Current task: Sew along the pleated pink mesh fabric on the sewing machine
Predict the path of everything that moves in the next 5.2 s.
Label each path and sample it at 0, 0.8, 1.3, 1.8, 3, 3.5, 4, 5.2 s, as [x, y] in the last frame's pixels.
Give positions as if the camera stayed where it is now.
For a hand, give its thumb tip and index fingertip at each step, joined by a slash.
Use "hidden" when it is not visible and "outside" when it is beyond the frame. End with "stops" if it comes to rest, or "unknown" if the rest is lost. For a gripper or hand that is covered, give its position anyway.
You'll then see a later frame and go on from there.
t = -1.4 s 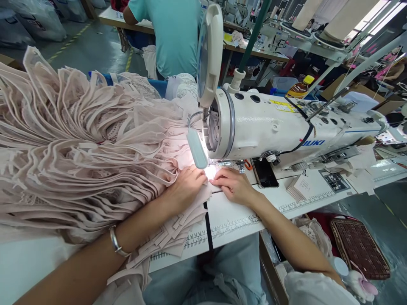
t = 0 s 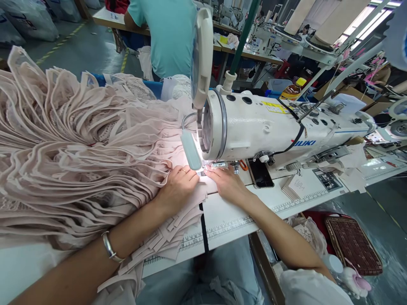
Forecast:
pink mesh garment piece: [200, 180] [182, 159] [182, 158] [180, 158] [178, 157] [174, 166] stops
pink mesh garment piece: hidden [193, 194] [193, 194] [193, 194] [193, 194] [193, 182] [194, 184] [188, 177]
left hand: [192, 176]/[195, 185] [188, 169]/[190, 172] [192, 166]/[192, 168] [191, 171]/[192, 171] [186, 169]/[189, 171] [200, 189]/[198, 196] [192, 197]/[205, 189] [192, 190]/[203, 180]

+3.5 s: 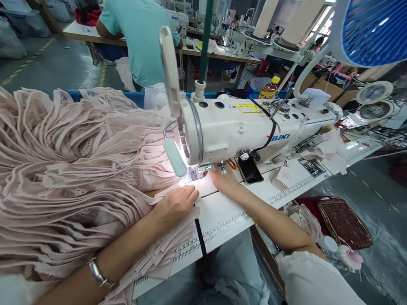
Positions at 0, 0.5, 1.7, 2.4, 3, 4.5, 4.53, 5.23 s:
pink mesh garment piece: [184, 188] [186, 190] [179, 184] [188, 185] [188, 186] [191, 183] [191, 183] [188, 179]
left hand: [191, 194]/[190, 201] [184, 204]/[196, 194] [184, 196]/[194, 185] [186, 194]/[195, 182] [205, 211]/[200, 187] [196, 190]/[201, 180] [195, 190]/[201, 180] unknown

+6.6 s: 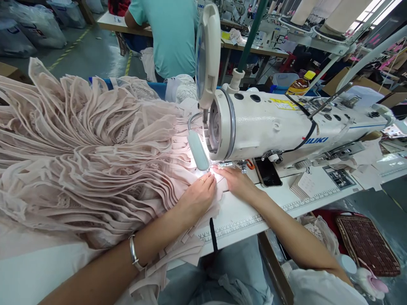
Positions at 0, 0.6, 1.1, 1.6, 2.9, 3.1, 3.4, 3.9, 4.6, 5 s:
left hand: [209, 188]/[215, 183] [211, 187]/[216, 176] [212, 188]/[216, 175] [197, 177]/[199, 184] [206, 181]/[206, 184] [207, 181]/[205, 185] [206, 183]/[206, 186] [205, 182]/[208, 183] [201, 181]/[208, 183] [205, 180]/[209, 177]
right hand: [223, 178]/[212, 171] [220, 177]/[210, 171] [219, 177]/[211, 174] [225, 178]/[212, 178] [225, 178]/[215, 180] [225, 178]/[216, 180] [226, 178]/[216, 181] [225, 183]/[214, 187] [225, 181]/[212, 181] [224, 179]/[210, 177]

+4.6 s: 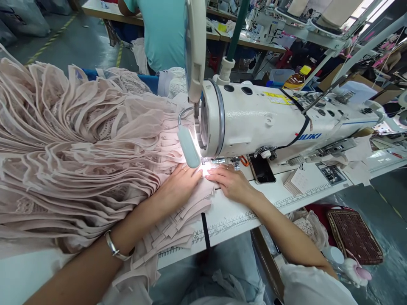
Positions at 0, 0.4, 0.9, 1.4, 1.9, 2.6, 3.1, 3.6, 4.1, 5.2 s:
pink mesh garment piece: [201, 175] [199, 173] [191, 165] [189, 166] [186, 163] [183, 158] [182, 156] [182, 156] [169, 156] [169, 156]
left hand: [194, 178]/[201, 180] [198, 177]/[202, 174] [194, 173]/[195, 175] [189, 175]/[195, 178] [194, 170]/[199, 172] [193, 171]/[198, 172] [193, 171]/[198, 170] [194, 171]/[197, 169] [179, 190]/[185, 192] [193, 197]/[195, 195]
right hand: [219, 178]/[206, 178] [218, 176]/[204, 174] [220, 175]/[204, 168] [218, 169]/[210, 164] [221, 174]/[207, 168] [220, 175]/[206, 166] [219, 174]/[207, 167] [218, 173]/[208, 169] [209, 179]/[199, 177] [294, 180]/[294, 178]

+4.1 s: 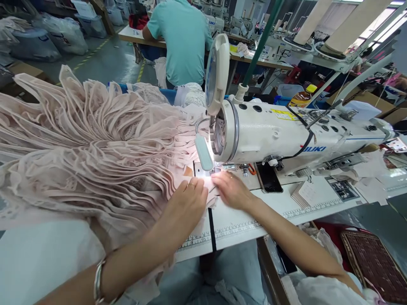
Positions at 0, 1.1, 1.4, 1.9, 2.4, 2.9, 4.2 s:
small pink fabric patch: [309, 191] [307, 194] [313, 195] [231, 184] [225, 184] [216, 184] [219, 186]
left hand: [191, 191]/[195, 194] [201, 200]/[203, 198] [192, 198]/[205, 196] [184, 197]/[202, 189] [209, 190]/[208, 193] [203, 186]/[207, 183] [211, 190]/[214, 190]
right hand: [217, 185]/[208, 181] [302, 192]/[302, 190] [313, 186]/[307, 187] [234, 179]/[232, 179] [233, 187]/[230, 189] [219, 178]/[220, 182] [222, 181]/[212, 179]

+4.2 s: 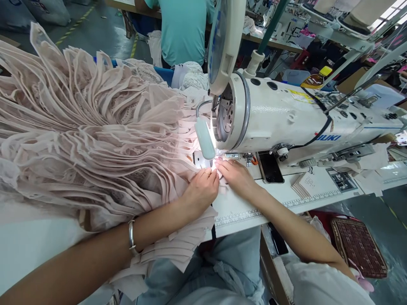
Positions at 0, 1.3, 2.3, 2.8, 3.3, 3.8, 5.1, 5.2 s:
left hand: [211, 180]/[214, 179] [210, 175]/[217, 168] [197, 170]/[203, 172] [204, 171]/[212, 171] [211, 175]/[210, 178] [208, 175]/[212, 177] [205, 173]/[209, 175] [203, 173]/[209, 176]
right hand: [222, 171]/[212, 169] [223, 168]/[212, 163] [227, 172]/[214, 171] [231, 170]/[217, 167] [230, 171]/[218, 173] [229, 176]/[217, 180] stops

